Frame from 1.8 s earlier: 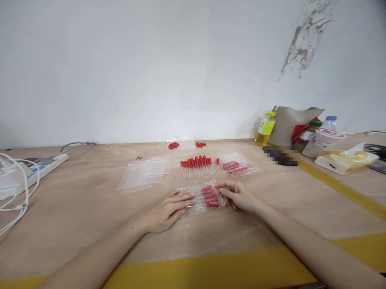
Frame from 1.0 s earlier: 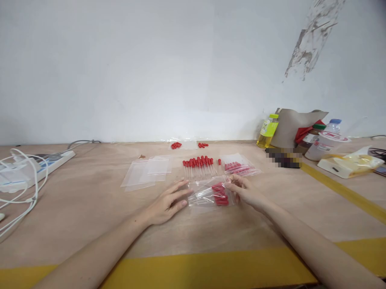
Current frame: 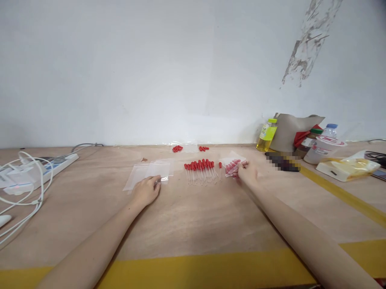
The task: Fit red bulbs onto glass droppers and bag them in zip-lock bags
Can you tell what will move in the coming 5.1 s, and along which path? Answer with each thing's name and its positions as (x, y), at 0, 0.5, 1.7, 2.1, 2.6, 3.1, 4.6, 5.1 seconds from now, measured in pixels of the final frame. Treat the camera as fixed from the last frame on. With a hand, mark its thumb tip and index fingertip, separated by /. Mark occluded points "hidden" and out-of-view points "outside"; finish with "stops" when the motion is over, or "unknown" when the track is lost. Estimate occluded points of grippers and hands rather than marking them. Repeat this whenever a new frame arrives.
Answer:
clear zip-lock bag: (159, 172) (160, 171) (197, 199) (206, 203) stops
glass dropper with red bulb: (221, 169) hidden (219, 157) (234, 176) (230, 181) (219, 200) (210, 208) (210, 208)
left hand: (159, 182)/(161, 178) (157, 179)/(157, 182) (188, 215)/(193, 207) (188, 211)/(200, 205) (191, 214)/(199, 198) (191, 215)/(199, 197) (189, 215)/(198, 210) (188, 218)/(199, 211)
right hand: (236, 163)/(240, 164) (234, 170)/(241, 170) (222, 161)/(221, 159) (229, 176)/(237, 165) (228, 178)/(232, 175) (226, 204)/(225, 197) (218, 169)/(220, 172) (211, 158)/(212, 160)

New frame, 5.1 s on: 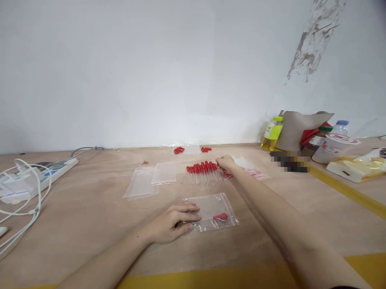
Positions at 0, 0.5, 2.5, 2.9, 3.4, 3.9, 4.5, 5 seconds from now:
glass dropper with red bulb: (218, 169) (243, 184) (216, 212) stops
glass dropper with red bulb: hidden (216, 170) (214, 170) (239, 173) (224, 198) (216, 206) (213, 208) (213, 208)
left hand: (192, 227)/(204, 219) (193, 227)/(203, 214) (194, 227)/(202, 209) (193, 226)/(202, 209) (194, 225)/(201, 202) (194, 225)/(201, 203) (194, 225)/(203, 208) (194, 226)/(203, 209)
right hand: (215, 160)/(216, 161) (247, 170)/(246, 170) (214, 172)/(213, 169) (234, 171)/(239, 160) (228, 194)/(230, 193) (224, 208)/(218, 207) (226, 181)/(225, 183) (210, 167)/(211, 166)

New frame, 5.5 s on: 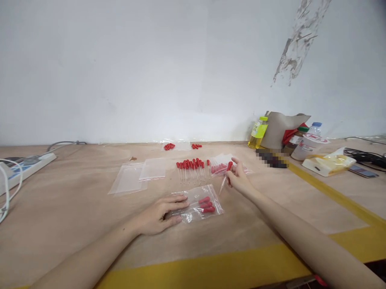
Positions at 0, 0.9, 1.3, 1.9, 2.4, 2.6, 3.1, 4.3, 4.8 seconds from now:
glass dropper with red bulb: (227, 173) (213, 192) (203, 197) (199, 199) (199, 199) (199, 199) (199, 199) (199, 199) hidden
glass dropper with red bulb: (209, 166) (209, 166) (209, 166) (209, 166) (209, 166) (210, 159) (235, 175) (213, 188) (203, 194)
right hand: (226, 171)/(230, 159) (216, 194)/(219, 189) (207, 193)/(209, 195) (216, 168)/(215, 162) (205, 165)/(206, 161) (206, 157)/(207, 156) (233, 171)/(238, 166) (215, 188)/(219, 183) (207, 190)/(208, 190)

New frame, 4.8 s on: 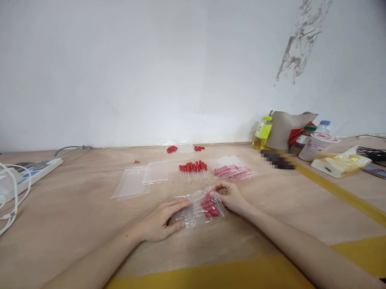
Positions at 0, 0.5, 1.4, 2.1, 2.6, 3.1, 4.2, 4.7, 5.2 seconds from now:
clear zip-lock bag: (201, 208) (201, 207) (203, 207) (227, 162) (224, 169) stops
clear zip-lock bag: (156, 173) (156, 173) (156, 173) (156, 173) (156, 176) (174, 207) (178, 208) stops
glass dropper with red bulb: hidden hidden hidden hidden (206, 171) (206, 171) (207, 170) (223, 169) (222, 182)
left hand: (184, 224)/(193, 202) (184, 223)/(193, 201) (184, 223)/(194, 206) (161, 185)/(162, 177) (160, 184)/(161, 186) (177, 199)/(180, 191) (156, 178)/(154, 170) (191, 221)/(194, 200) (194, 223)/(195, 201)
right hand: (211, 193)/(212, 192) (210, 195)/(210, 195) (210, 196)/(212, 200) (229, 159)/(230, 160) (227, 167)/(235, 165) (221, 173)/(220, 173) (205, 165)/(208, 164) (222, 165)/(224, 162) (223, 177)/(229, 177)

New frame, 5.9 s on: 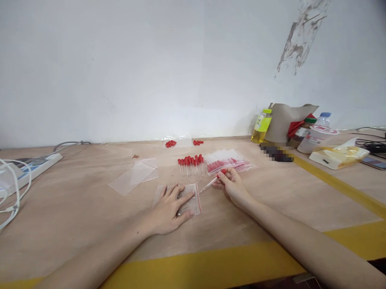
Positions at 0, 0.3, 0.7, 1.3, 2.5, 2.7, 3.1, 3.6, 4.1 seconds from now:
clear zip-lock bag: (177, 200) (176, 199) (175, 199) (171, 202) (174, 201) (174, 200) (191, 198) (191, 197) (193, 195)
glass dropper with red bulb: (217, 177) (217, 178) (217, 178) (215, 179) (197, 198) (197, 198) (205, 197) (204, 197) (200, 201)
left hand: (192, 213)/(195, 193) (192, 213)/(195, 193) (192, 212)/(194, 194) (190, 203)/(195, 202) (192, 201)/(195, 187) (190, 199)/(193, 187) (178, 214)/(186, 196) (180, 219)/(187, 193) (180, 212)/(187, 193)
right hand: (218, 172)/(224, 172) (219, 172)/(224, 173) (219, 172)/(224, 172) (217, 174)/(222, 174) (200, 200)/(201, 197) (200, 198)/(201, 197) (214, 188)/(208, 186) (212, 186)/(216, 190) (208, 193)/(213, 196)

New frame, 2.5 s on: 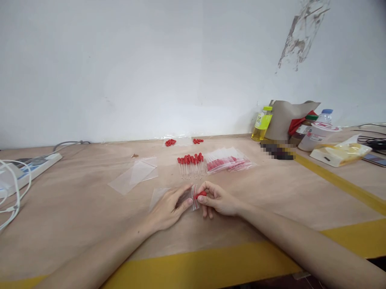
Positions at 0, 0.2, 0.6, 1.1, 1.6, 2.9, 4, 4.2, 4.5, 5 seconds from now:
clear zip-lock bag: (174, 200) (174, 199) (191, 197) (191, 196) (193, 193) hidden (195, 194) stops
glass dropper with red bulb: (197, 197) (197, 197) (205, 196) (204, 196) (200, 200) (200, 204) stops
glass dropper with red bulb: hidden hidden hidden hidden (201, 162) (203, 156) (213, 185) (212, 187) (202, 194) (200, 198)
left hand: (192, 200)/(195, 186) (190, 198)/(193, 186) (178, 213)/(185, 194) (180, 218)/(187, 192) (180, 211)/(187, 192) unknown
right hand: (200, 199)/(201, 195) (200, 197)/(200, 196) (214, 187)/(208, 185) (212, 184)/(216, 188) (208, 192)/(213, 194) (200, 155)/(199, 156) (221, 181)/(224, 180) (219, 188)/(220, 185) (213, 193)/(211, 193) (216, 170)/(217, 171)

